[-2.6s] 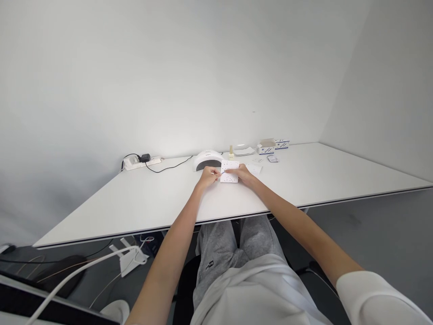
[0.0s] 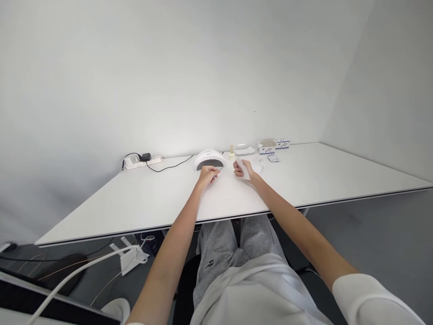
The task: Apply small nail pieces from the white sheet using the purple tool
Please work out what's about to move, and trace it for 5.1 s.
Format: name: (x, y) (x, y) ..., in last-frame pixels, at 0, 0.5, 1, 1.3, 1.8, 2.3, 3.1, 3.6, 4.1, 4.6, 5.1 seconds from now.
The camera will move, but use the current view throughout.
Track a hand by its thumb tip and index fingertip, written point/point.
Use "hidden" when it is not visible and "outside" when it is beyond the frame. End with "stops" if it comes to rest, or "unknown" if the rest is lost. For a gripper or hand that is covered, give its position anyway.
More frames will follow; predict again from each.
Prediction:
white nail sticker sheet: (243, 169) (229, 175) (227, 176) stops
right hand: (236, 162)/(237, 167) (233, 170)/(232, 170) (230, 167)/(230, 171) (231, 164)/(230, 168) (229, 162)/(227, 167) stops

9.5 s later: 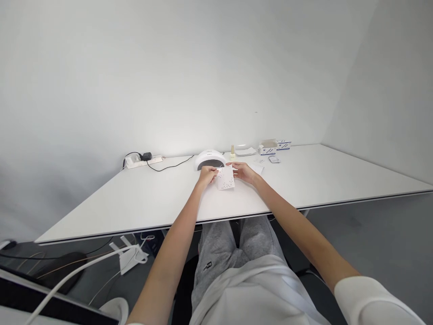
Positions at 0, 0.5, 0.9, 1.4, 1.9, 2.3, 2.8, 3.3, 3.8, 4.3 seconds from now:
right hand: (232, 166)/(227, 165) (233, 166)/(228, 166) (229, 167)/(228, 171) stops

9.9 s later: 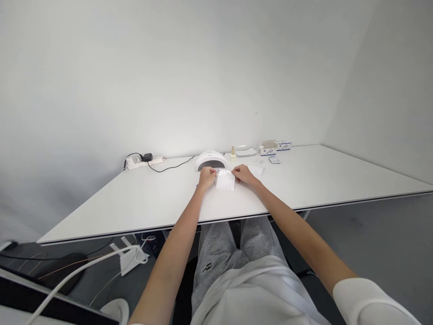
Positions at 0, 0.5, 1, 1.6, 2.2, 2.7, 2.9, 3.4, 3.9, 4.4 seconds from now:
white nail sticker sheet: (225, 180) (225, 181) (226, 181) (228, 181) (230, 184) stops

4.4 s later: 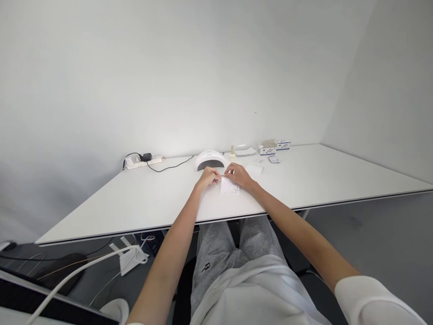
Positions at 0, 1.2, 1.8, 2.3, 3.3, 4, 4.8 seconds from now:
right hand: (224, 174)/(225, 176) (229, 167)/(230, 170) (228, 169)/(229, 171) (229, 169)/(229, 171) (230, 170)/(230, 172) (232, 170)/(232, 172) (235, 168)/(235, 170)

